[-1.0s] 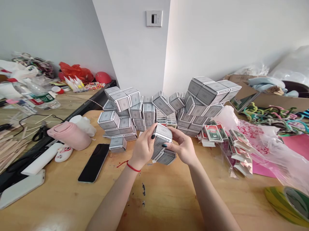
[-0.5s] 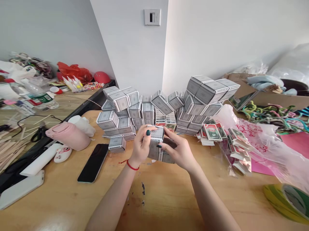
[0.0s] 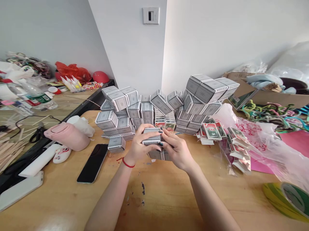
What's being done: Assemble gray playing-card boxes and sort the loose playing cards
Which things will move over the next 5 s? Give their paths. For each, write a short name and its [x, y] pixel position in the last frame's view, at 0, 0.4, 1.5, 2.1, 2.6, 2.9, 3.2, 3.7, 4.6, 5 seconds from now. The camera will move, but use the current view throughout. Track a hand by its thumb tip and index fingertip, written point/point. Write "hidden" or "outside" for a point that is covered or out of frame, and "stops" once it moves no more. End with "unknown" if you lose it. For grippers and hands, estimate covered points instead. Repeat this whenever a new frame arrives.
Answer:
heart-shaped gray playing-card box: [157, 143] [157, 136] [160, 133] [161, 135] [161, 135] [160, 136] [162, 143] [162, 149] [162, 152] [164, 154]
left hand: [160, 148]/[160, 134] [150, 136]/[147, 126] [163, 146]/[154, 128] [165, 147]/[155, 133] [165, 146]/[156, 134] [163, 146]/[155, 138] [163, 147]/[159, 137] [167, 148]/[163, 135] [164, 143]/[165, 130] [167, 146]/[165, 131]
right hand: [163, 143]/[157, 133] [171, 145]/[175, 121] [166, 143]/[168, 122] [169, 136]/[168, 124] [173, 133]/[169, 124] [173, 135]/[166, 124] [174, 138]/[168, 123] [171, 142]/[163, 140] [169, 141]/[162, 142] [172, 143]/[164, 132]

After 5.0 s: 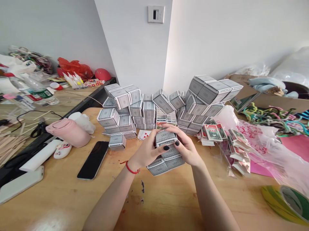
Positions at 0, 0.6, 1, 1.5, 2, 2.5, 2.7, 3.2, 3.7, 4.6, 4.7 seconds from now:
heart-shaped gray playing-card box: [166, 153] [163, 147] [162, 146] [167, 140] [164, 145] [163, 146] [163, 147] [164, 147] [167, 152] [167, 140] [166, 142]
left hand: [169, 145]/[167, 131] [156, 133]/[158, 128] [152, 132]/[155, 126] [153, 133]/[153, 119] [162, 153]/[158, 131] [158, 149]/[156, 137] [157, 148]/[155, 140] [159, 144]/[155, 138] [155, 135]/[156, 135] [151, 132]/[153, 132] [150, 132]/[151, 135]
right hand: [174, 142]/[166, 131] [175, 141]/[168, 126] [171, 142]/[166, 129] [174, 143]/[172, 127] [169, 157]/[168, 131] [167, 151]/[166, 132] [167, 151]/[166, 134] [168, 148]/[166, 134] [176, 136]/[167, 133] [191, 126]/[173, 125] [189, 132]/[174, 122]

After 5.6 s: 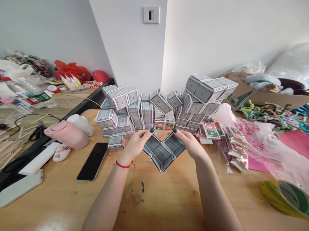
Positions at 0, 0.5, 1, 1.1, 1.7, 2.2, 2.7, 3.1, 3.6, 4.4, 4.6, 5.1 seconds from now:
heart-shaped gray playing-card box: [163, 152] [163, 156] [160, 158] [160, 157] [160, 154] [161, 146] [160, 147] [160, 146] [160, 147] [162, 150] [162, 150] [160, 155]
left hand: [152, 131]/[153, 139] [154, 139]/[154, 144] [159, 145]/[159, 142] [159, 146]/[159, 141] [157, 146]/[158, 136] [152, 158]/[159, 156] [151, 159]/[156, 162] [153, 159]/[155, 164] [153, 159]/[156, 162] [163, 166]/[158, 155] [162, 166]/[156, 159] [152, 152]/[153, 147]
right hand: [175, 131]/[168, 137] [170, 136]/[170, 143] [161, 142]/[158, 139] [160, 143]/[157, 138] [162, 144]/[157, 138] [165, 162]/[160, 161] [167, 161]/[159, 164] [165, 162]/[161, 164] [165, 165]/[160, 163] [172, 155]/[172, 154] [172, 155]/[174, 158] [172, 161]/[170, 155]

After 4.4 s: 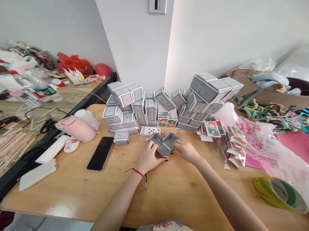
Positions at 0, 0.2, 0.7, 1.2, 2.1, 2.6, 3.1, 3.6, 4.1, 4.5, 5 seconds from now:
heart-shaped gray playing-card box: [164, 145] [164, 146] [163, 150] [163, 151] [163, 157] [166, 156] [165, 160] [164, 161] [164, 171] [164, 173] [164, 173]
red hearts playing card: [153, 131] [153, 131] [153, 131] [153, 131] [153, 131] [153, 131] [153, 131] [153, 131] [153, 131] [155, 133] [159, 134]
left hand: [165, 160]/[160, 151] [164, 160]/[158, 153] [155, 148]/[156, 143] [154, 136]/[157, 137] [157, 140]/[161, 137] [155, 143]/[157, 140] [154, 140]/[157, 142] [151, 138]/[160, 145] [152, 149]/[158, 150] [153, 136]/[153, 130] [156, 139]/[158, 135]
right hand: [174, 150]/[173, 149] [173, 151]/[175, 154] [173, 156]/[171, 150] [171, 143]/[170, 145] [165, 148]/[164, 147] [172, 145]/[169, 149] [170, 147]/[168, 154] [170, 144]/[168, 150] [174, 146]/[170, 148] [172, 136]/[169, 136] [169, 139]/[168, 136]

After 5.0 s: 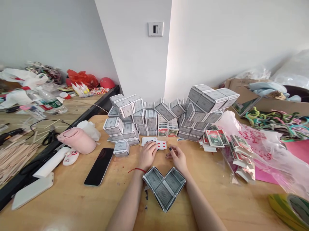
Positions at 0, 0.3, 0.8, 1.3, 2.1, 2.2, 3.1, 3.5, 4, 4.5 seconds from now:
red hearts playing card: [160, 145] [165, 148] [174, 144] [167, 152] [165, 152] [165, 152] stops
red hearts playing card: hidden [157, 143] [159, 145] [160, 146] [159, 149] [159, 149] [160, 148] [160, 149] [161, 150] [174, 151]
left hand: [157, 150]/[160, 146] [160, 153]/[165, 149] [157, 150]/[159, 145] [157, 151]/[164, 151] [162, 151]/[161, 154] [162, 151]/[159, 155] [162, 151]/[160, 155] [162, 152]/[160, 156] [160, 151]/[162, 152] [164, 154]/[166, 151]
right hand: [170, 150]/[170, 146] [171, 150]/[169, 146] [178, 148]/[180, 148] [173, 150]/[171, 150] [170, 153]/[171, 155] [170, 153]/[170, 154] [171, 152]/[170, 151] stops

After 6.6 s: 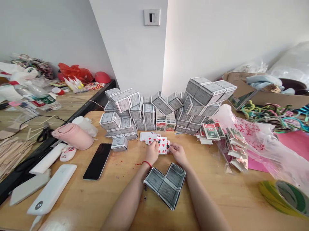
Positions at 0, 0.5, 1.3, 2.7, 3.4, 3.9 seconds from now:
right hand: [168, 147]/[165, 145] [168, 146]/[167, 147] [170, 147]/[168, 146] [167, 145]/[166, 146] [168, 144]/[168, 152] [165, 146]/[164, 148]

